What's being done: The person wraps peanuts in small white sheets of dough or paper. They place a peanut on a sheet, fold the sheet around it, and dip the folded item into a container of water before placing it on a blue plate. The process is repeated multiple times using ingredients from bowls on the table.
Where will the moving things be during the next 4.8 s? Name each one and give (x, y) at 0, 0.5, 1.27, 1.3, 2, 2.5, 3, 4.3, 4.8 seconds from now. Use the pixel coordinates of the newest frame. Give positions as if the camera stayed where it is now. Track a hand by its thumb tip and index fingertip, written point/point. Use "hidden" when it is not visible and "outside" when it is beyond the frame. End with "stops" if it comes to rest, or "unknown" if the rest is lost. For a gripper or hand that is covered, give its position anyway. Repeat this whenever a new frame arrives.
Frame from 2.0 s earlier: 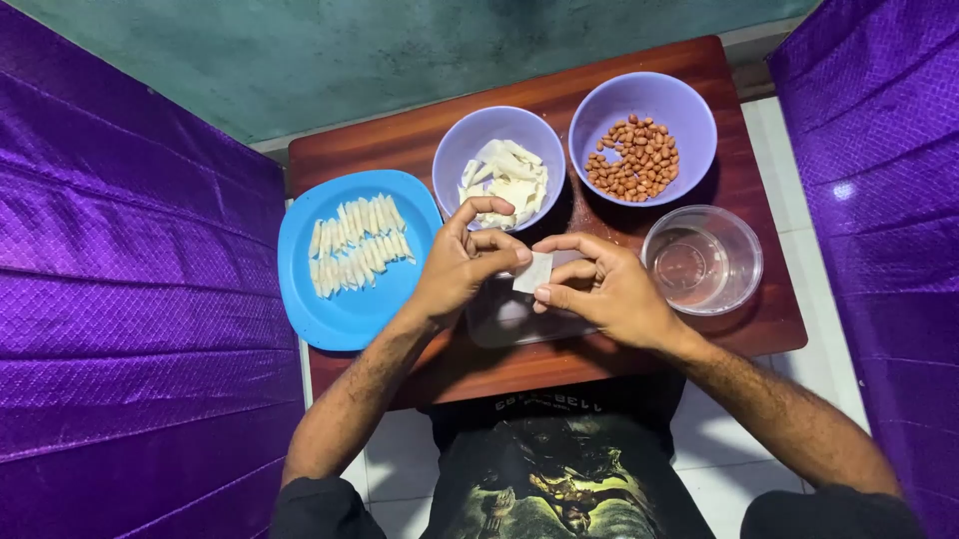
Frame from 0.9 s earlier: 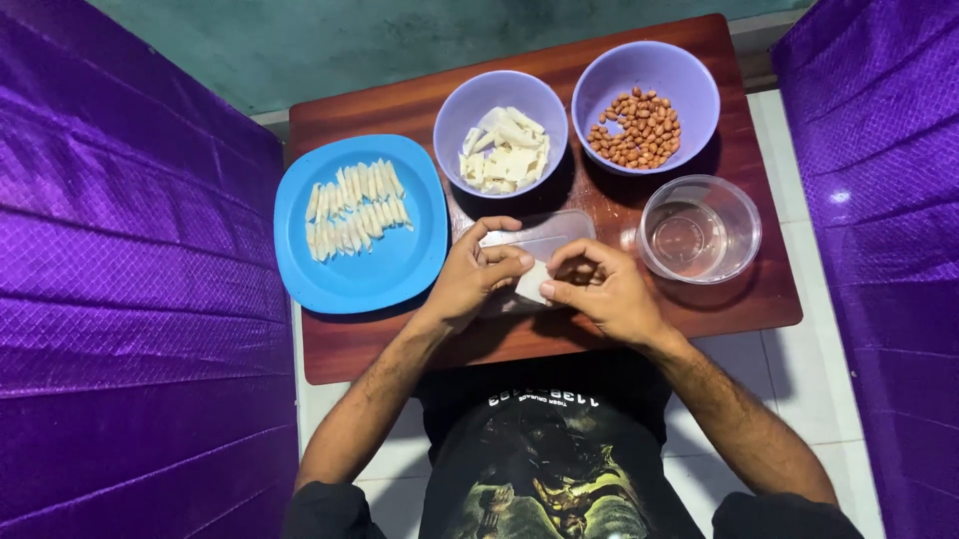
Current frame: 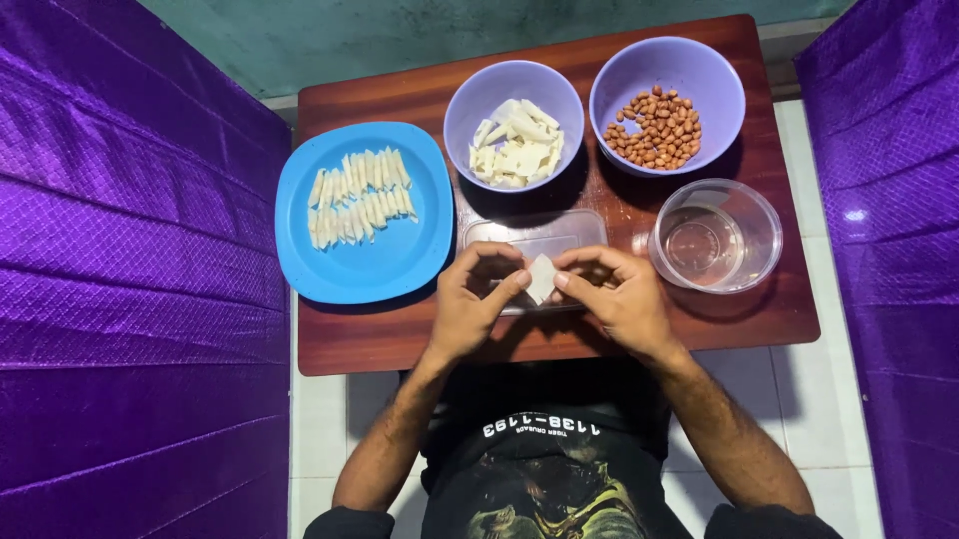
small white dough sheet: (541, 279) (541, 258) (539, 255) (539, 254) (539, 252) hidden hidden (546, 237) (546, 237)
left hand: (531, 277)/(519, 256) (524, 281)/(535, 263) (539, 277)/(533, 264) (539, 278)/(534, 264) (534, 270)/(538, 255) (535, 278)/(533, 267) (529, 271)/(529, 265) (545, 224)/(541, 218) (613, 88)/(619, 74)
right hand: (557, 280)/(557, 260) (562, 259)/(553, 251) (560, 262)/(545, 250) (561, 262)/(544, 249) (545, 263)/(544, 243) (538, 270)/(534, 267) (546, 267)/(541, 258) (646, 99)/(640, 92) (640, 91)/(640, 94)

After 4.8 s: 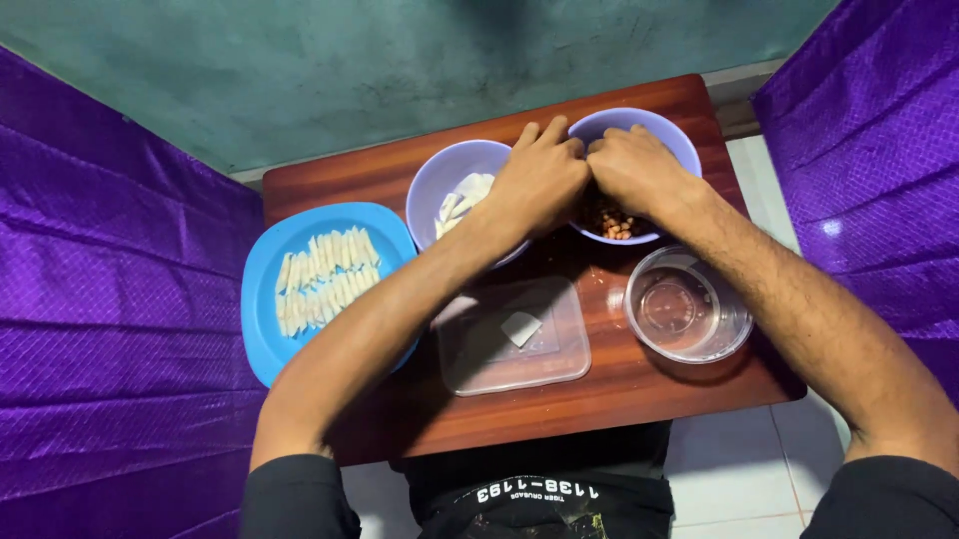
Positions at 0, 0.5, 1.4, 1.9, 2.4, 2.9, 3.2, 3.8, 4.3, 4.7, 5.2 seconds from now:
peanut: hidden hidden hidden hidden hidden (616, 164) (590, 217) (529, 341) hidden hidden hidden
left hand: (577, 179)/(581, 166) (586, 159)/(584, 157) (604, 164)/(598, 169) (610, 165)/(602, 160) (596, 167)/(588, 171) (597, 159)/(607, 141) (537, 296)/(544, 285) (514, 350)/(519, 339) stops
right hand: (605, 171)/(605, 174) (610, 192)/(609, 176) (649, 164)/(642, 155) (646, 172)/(640, 166) (630, 173)/(638, 171) (634, 166)/(624, 150) (603, 223)/(595, 204) (540, 346)/(528, 336) (532, 349)/(532, 344) (532, 350)/(533, 349) (532, 356)/(532, 355)

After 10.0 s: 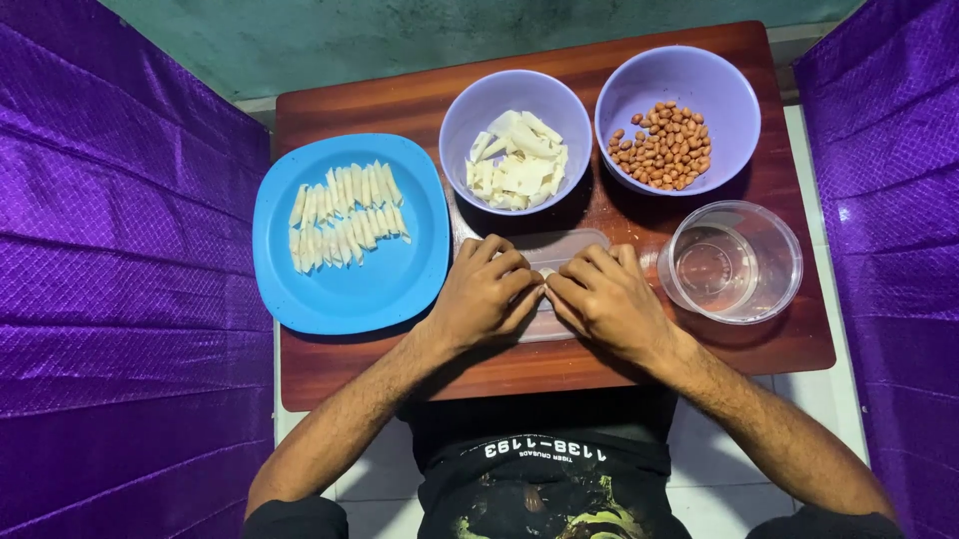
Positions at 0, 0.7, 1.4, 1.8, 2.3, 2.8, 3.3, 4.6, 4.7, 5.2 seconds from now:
small white dough sheet: (542, 279) (542, 277) (540, 275) (539, 274) (538, 271) (554, 292) (552, 299) (583, 311) stops
left hand: (539, 283)/(534, 282) (539, 283)/(534, 280) (535, 282)/(533, 278) (533, 281)/(532, 273) (536, 274)/(539, 255) (554, 338)/(556, 304) (556, 320)/(564, 304) (579, 325)/(588, 313) (576, 328)/(587, 316) (570, 328)/(581, 316)
right hand: (548, 285)/(557, 287) (549, 284)/(553, 284) (549, 277)/(555, 281) (544, 277)/(551, 276) (542, 272)/(549, 271) (566, 295)/(572, 282) (563, 319)/(568, 303) (583, 379)/(621, 352) (579, 369)/(615, 344) (574, 370)/(607, 350)

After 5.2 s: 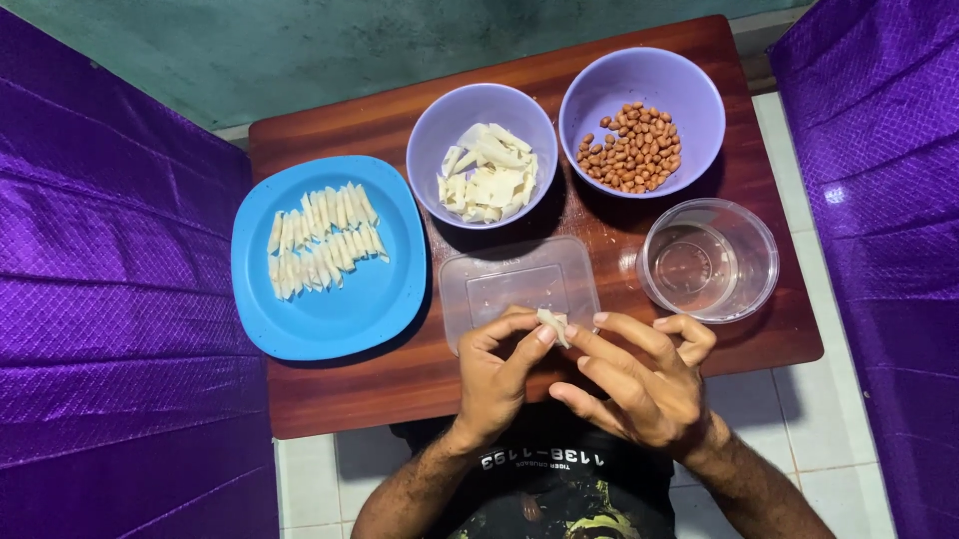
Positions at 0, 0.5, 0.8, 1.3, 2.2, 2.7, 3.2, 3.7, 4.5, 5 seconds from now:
small white dough sheet: (554, 325) (556, 326) (551, 319) (542, 314) (541, 311) (540, 312) (545, 322) (521, 323) (440, 346) (380, 253)
left hand: (547, 338)/(558, 325) (557, 330)/(564, 325) (552, 325)/(558, 318) (548, 333)/(553, 321) (547, 320)/(554, 320) (549, 324)/(555, 324) (545, 326)/(551, 324) (537, 336)/(537, 323) (460, 352)/(448, 331) (358, 273)/(350, 260)
right hand: (554, 380)/(583, 359) (546, 365)/(569, 300) (545, 355)/(557, 311) (540, 352)/(553, 315) (538, 350)/(548, 318) (534, 360)/(547, 318) (538, 345)/(552, 311) (531, 332)/(530, 329) (450, 347)/(452, 340) (393, 251)/(395, 250)

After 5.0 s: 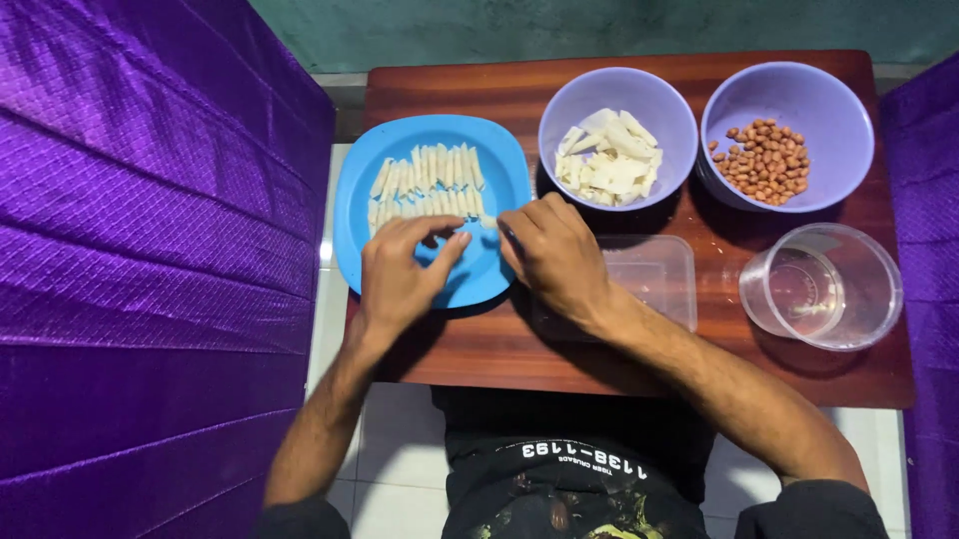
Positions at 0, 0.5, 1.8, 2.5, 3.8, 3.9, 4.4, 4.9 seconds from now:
small white dough sheet: hidden hidden hidden (640, 113) (602, 142) (598, 141) (602, 151) (615, 175)
left hand: (464, 238)/(461, 224) (468, 223)/(475, 203) (517, 202)/(520, 174) (587, 155)/(585, 134) (580, 137)/(583, 106) (581, 141)/(580, 115) (586, 160)/(608, 130) (599, 200)/(609, 148)
right hand: (501, 224)/(504, 223) (493, 186)/(503, 195) (603, 173)/(590, 150) (674, 131)/(621, 102) (641, 173)/(630, 143) (639, 175)/(631, 136) (617, 148)/(610, 138) (645, 155)/(641, 156)

